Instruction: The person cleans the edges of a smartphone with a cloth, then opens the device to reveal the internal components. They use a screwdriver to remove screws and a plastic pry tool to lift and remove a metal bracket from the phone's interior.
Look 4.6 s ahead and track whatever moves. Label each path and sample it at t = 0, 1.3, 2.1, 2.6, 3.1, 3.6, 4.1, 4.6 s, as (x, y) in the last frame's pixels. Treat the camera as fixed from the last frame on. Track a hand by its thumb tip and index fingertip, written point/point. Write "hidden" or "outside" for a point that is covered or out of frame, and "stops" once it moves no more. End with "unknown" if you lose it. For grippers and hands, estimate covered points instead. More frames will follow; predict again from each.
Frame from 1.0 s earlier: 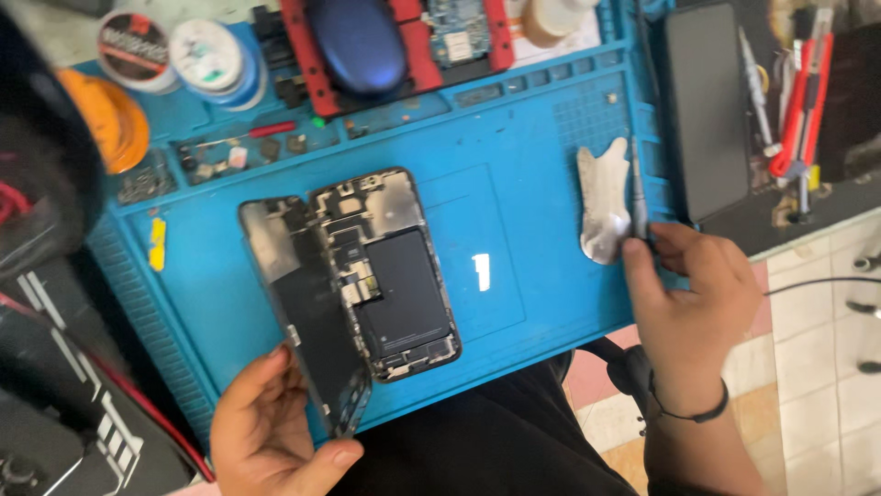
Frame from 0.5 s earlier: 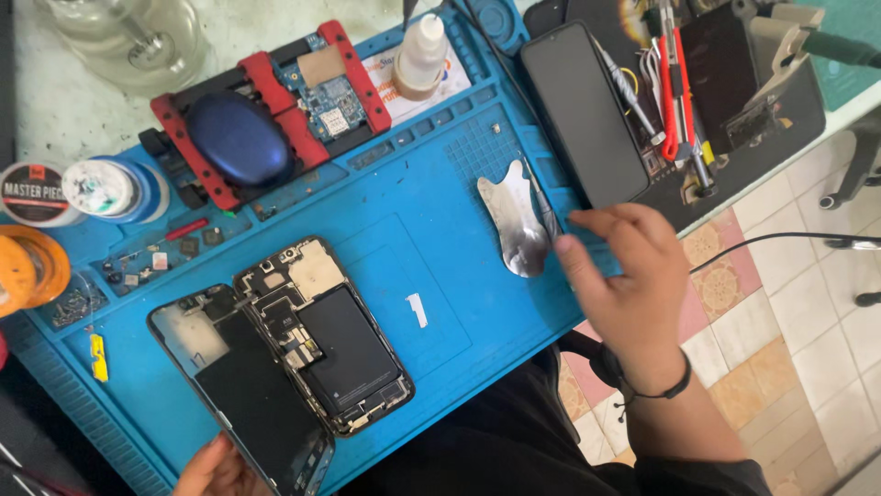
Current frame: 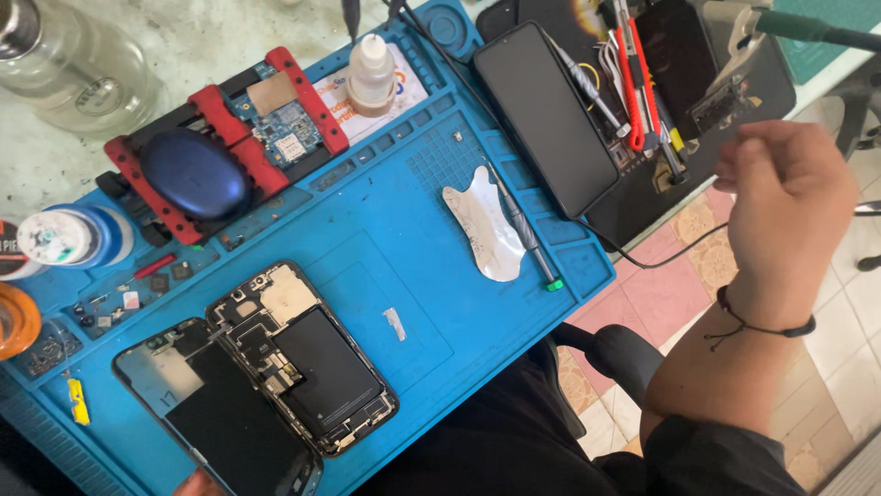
opened smartphone with hinged screen: (268, 375) (320, 354) (310, 354) (310, 355) (314, 352) (315, 352) (311, 354) (315, 347)
silver screwdriver with black end: (669, 154) (570, 241) (278, 294) (277, 289) (276, 294) (256, 302) (267, 299) (454, 259)
left hand: (229, 432)/(253, 407) outside/(267, 435) outside/(273, 430) outside/(270, 430) outside/(275, 428) outside/(278, 426) outside/(275, 426) outside/(323, 448)
right hand: (752, 150)/(743, 143) (625, 227)/(618, 219) (317, 278)/(297, 274) (315, 272)/(301, 269) (321, 286)/(316, 275) (304, 291)/(259, 276) (317, 292)/(284, 274) (478, 249)/(474, 229)

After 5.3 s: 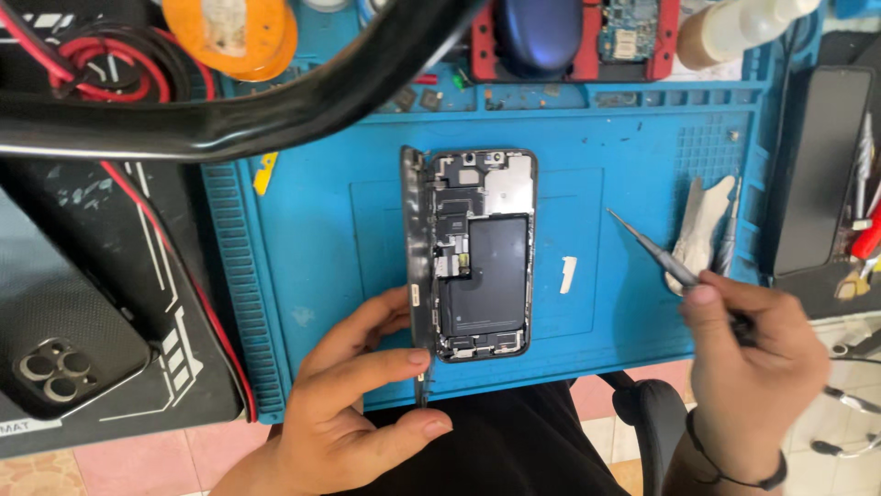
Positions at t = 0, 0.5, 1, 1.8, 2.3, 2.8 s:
opened smartphone with hinged screen: (468, 259) (461, 261) (461, 260) (476, 259) (484, 256) (485, 255)
silver screwdriver with black end: (677, 271) (629, 253) (626, 246) (686, 225) (509, 160) (493, 160)
left hand: (444, 425)/(428, 356) (436, 424)/(419, 351) (434, 424)/(419, 352) (451, 418)/(407, 305) (458, 415)/(420, 302) (460, 420)/(430, 314)
right hand: (690, 292)/(703, 287) (631, 293)/(634, 214) (621, 285)/(613, 174) (709, 266)/(723, 214) (542, 171)/(544, 155) (526, 173)/(529, 154)

